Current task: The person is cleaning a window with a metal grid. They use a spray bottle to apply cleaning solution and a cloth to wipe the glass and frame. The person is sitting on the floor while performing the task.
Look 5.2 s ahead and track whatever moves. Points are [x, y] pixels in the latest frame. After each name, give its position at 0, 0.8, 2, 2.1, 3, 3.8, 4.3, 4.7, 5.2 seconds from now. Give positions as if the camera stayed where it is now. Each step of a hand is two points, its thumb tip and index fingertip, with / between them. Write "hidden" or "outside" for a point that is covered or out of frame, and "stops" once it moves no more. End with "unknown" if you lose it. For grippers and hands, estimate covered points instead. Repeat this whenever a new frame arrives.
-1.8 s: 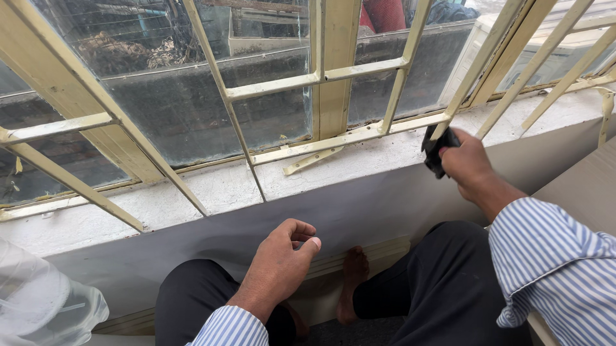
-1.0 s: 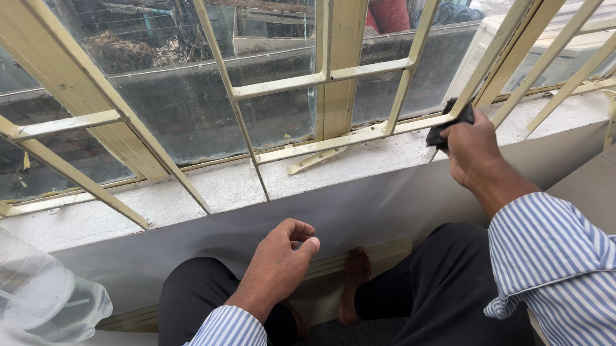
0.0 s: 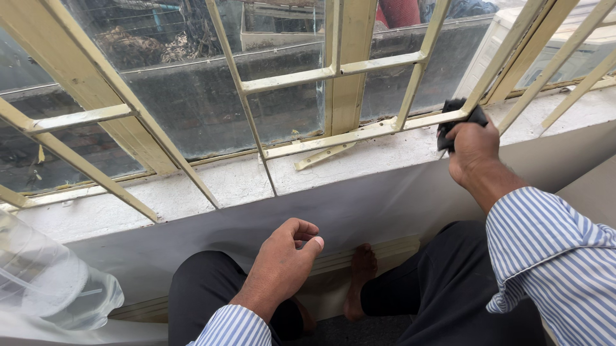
black cloth: [457, 121] [460, 126] [410, 132] [430, 127] [409, 135] [377, 145] [300, 171] [335, 132] [275, 150]
left hand: [318, 240]/[313, 234] [320, 242]/[315, 235] [301, 249]/[297, 244] [297, 250]/[292, 244] [286, 249]/[283, 244] [282, 248]/[278, 243] stops
right hand: [449, 134]/[461, 107] [450, 140]/[460, 120] [420, 122]/[410, 117] [446, 119]/[435, 113] [407, 135]/[414, 131] [377, 142]/[382, 135] [304, 168]/[302, 163] [340, 145]/[343, 110] [283, 170]/[268, 124]

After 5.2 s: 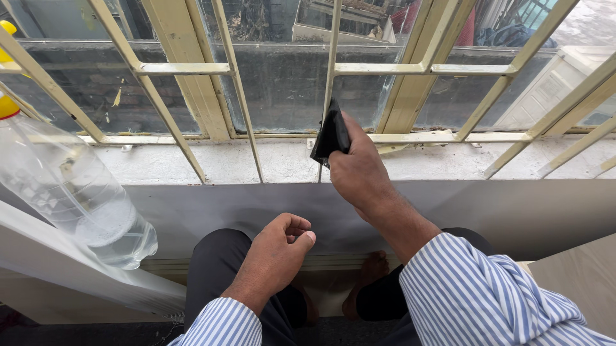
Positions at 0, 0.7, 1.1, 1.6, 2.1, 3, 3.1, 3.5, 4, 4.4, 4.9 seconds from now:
black cloth: [330, 136] [327, 144] [321, 121] [312, 54] outside outside outside outside outside outside outside
left hand: [311, 235]/[305, 230] [308, 227]/[299, 223] [312, 148]/[320, 127] [335, 68]/[280, 3] outside outside outside outside outside outside outside
right hand: [335, 157]/[328, 110] [332, 169]/[330, 114] [315, 141]/[318, 100] [309, 99]/[294, 80] [331, 122]/[325, 98] [345, 245]/[336, 236] [347, 247]/[337, 239] [342, 252]/[334, 245] [346, 256]/[337, 250] stops

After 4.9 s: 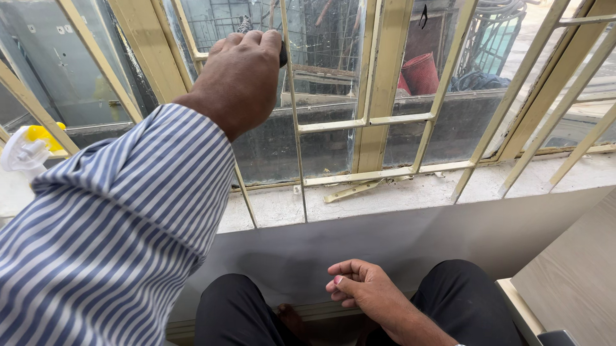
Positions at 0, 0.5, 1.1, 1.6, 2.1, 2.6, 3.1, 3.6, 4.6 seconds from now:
black cloth: [283, 54] [278, 57] [269, 57] [197, 64] [195, 62] [194, 59] [215, 107] [203, 89] [235, 176]
left hand: [269, 66]/[271, 41] [263, 70]/[267, 50] [253, 70]/[259, 48] [206, 73]/[172, 30] [184, 5]/[179, 10] [213, 57]/[210, 59] [230, 106]/[219, 95] [219, 85]/[205, 69] [218, 151]/[236, 155]

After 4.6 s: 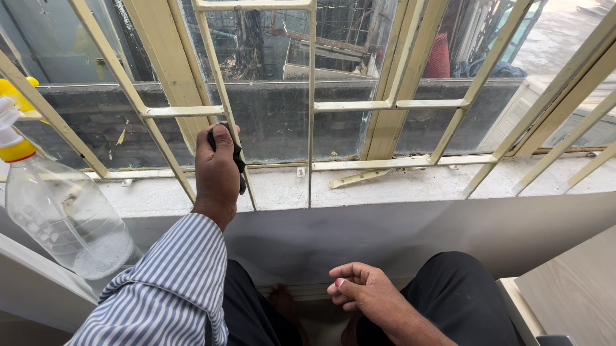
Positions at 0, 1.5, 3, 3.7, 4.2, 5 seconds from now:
black cloth: [234, 156] [237, 160] [245, 170] [247, 168] [117, 142] [147, 138]
left hand: [217, 128]/[237, 133] [251, 167]/[245, 146] [256, 179]/[245, 152] [256, 175]/[238, 153] [131, 157]/[109, 132] [163, 154]/[163, 132]
right hand: [340, 280]/[333, 277] [332, 285]/[325, 283] [327, 285]/[320, 284] [323, 286]/[316, 286] [326, 288]/[319, 287] [321, 286]/[314, 286]

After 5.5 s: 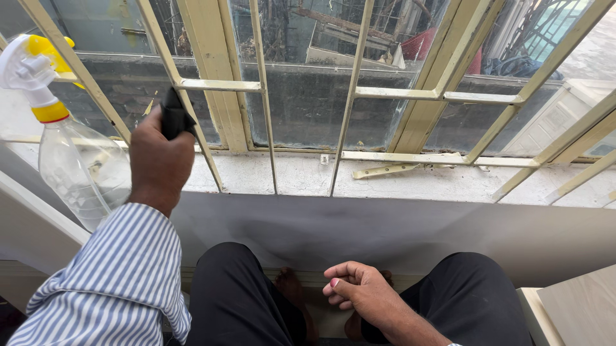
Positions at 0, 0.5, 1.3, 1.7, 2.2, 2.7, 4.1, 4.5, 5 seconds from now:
black cloth: [175, 115] [147, 76] [120, 22] [135, 41] [189, 135] [215, 139] [247, 169] [253, 179] [250, 147]
left hand: [187, 129]/[187, 121] [171, 75]/[168, 79] [149, 20]/[150, 33] [159, 43]/[160, 55] [206, 138]/[180, 107] [220, 149]/[231, 132] [248, 182]/[245, 172] [262, 176]/[261, 166] [264, 151]/[264, 137]

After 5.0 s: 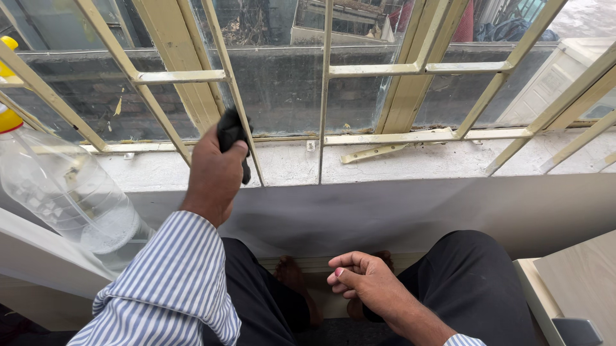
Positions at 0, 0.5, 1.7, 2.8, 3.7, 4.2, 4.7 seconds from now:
black cloth: [232, 137] [231, 127] [272, 168] [252, 112] [237, 79] [246, 117] [249, 151]
left hand: [247, 140]/[246, 126] [246, 138]/[245, 123] [246, 155]/[242, 149] [241, 185]/[238, 182] [248, 198]/[247, 196] stops
right hand: [339, 268]/[331, 267] [328, 252]/[322, 248] [269, 161]/[269, 153] [244, 97]/[243, 91] [233, 65]/[235, 44] [235, 103]/[241, 88] [242, 131]/[245, 117]

